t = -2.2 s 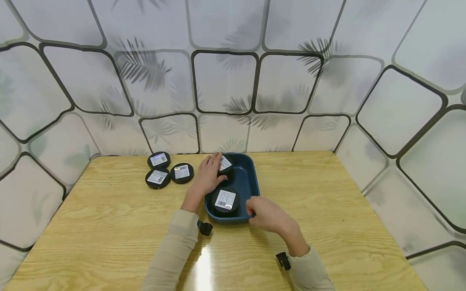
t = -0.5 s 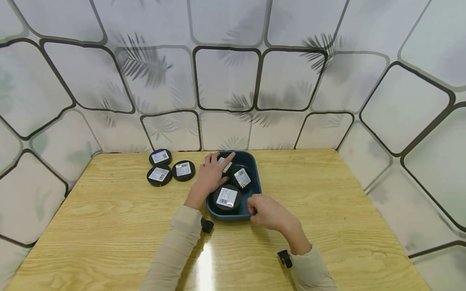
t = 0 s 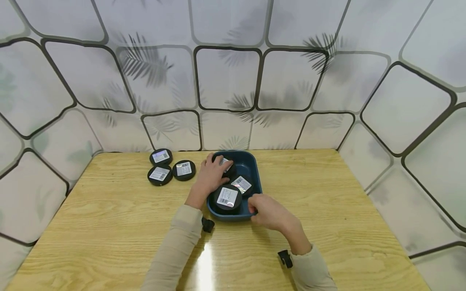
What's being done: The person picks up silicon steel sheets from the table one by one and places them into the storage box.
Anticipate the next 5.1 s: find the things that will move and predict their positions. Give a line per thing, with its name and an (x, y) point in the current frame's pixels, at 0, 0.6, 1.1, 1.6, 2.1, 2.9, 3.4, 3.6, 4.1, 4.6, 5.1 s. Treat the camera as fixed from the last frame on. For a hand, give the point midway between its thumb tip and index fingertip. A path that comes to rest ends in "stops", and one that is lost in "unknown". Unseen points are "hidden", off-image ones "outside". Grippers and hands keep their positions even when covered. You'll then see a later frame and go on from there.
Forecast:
left hand: (231, 171) (231, 171) (228, 170) (214, 166) (178, 174) (159, 180) (158, 182) (156, 181) (157, 174) (162, 174) (162, 176)

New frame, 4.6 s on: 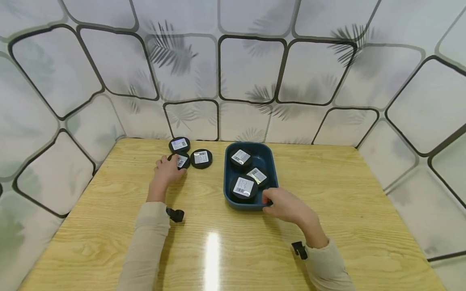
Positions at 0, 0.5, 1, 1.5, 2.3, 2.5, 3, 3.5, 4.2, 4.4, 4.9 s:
black round disc with white label: (179, 161) (179, 162) (179, 165) (183, 170) (188, 172) (188, 169) (195, 161) (211, 156) (228, 155) (231, 154) (239, 155)
left hand: (181, 162) (180, 164) (180, 167) (185, 172) (188, 170) (188, 167) (195, 159) (211, 155) (229, 153) (233, 152) (240, 153)

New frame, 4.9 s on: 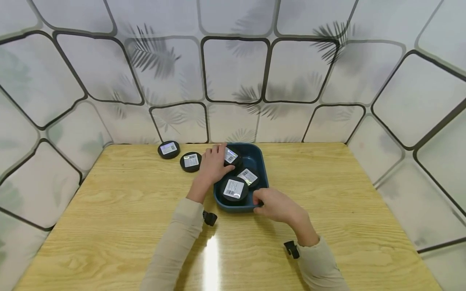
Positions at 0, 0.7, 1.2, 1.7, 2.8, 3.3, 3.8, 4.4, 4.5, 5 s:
left hand: (229, 155) (232, 155) (231, 155) (226, 155) (186, 165) stops

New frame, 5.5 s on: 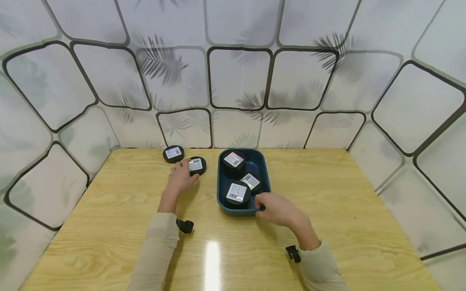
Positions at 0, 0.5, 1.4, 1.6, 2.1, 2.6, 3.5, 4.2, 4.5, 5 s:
black round disc with white label: (195, 166) (196, 165) (198, 171) (198, 173) (198, 179) (198, 182) (198, 184) (205, 171) (218, 168) (244, 176)
left hand: (194, 167) (198, 164) (200, 170) (199, 172) (198, 180) (198, 182) (200, 181) (206, 168) (221, 166) (246, 175)

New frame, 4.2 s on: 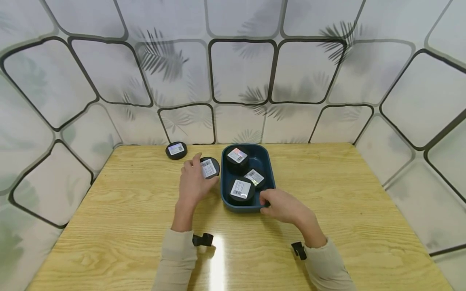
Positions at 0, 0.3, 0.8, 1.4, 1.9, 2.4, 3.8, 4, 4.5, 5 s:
black round disc with white label: (208, 168) (221, 165) (247, 173) (254, 176) (257, 172) (260, 170) (257, 175) stops
left hand: (209, 165) (224, 163) (250, 172) (257, 176) (260, 172) (264, 168) (251, 173) (251, 175) (248, 171) (217, 153)

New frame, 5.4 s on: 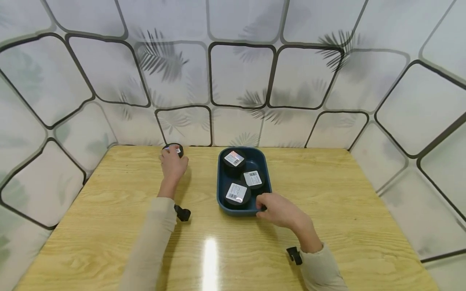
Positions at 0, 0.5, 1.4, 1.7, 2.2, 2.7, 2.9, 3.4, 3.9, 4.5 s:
black round disc with white label: (173, 150) (173, 151) (173, 155) (176, 160) (177, 164) (181, 164) (186, 161) (207, 157) (244, 167) (255, 174)
left hand: (182, 152) (171, 150) (172, 155) (175, 164) (176, 168) (181, 168) (185, 164) (207, 160) (243, 167) (254, 173)

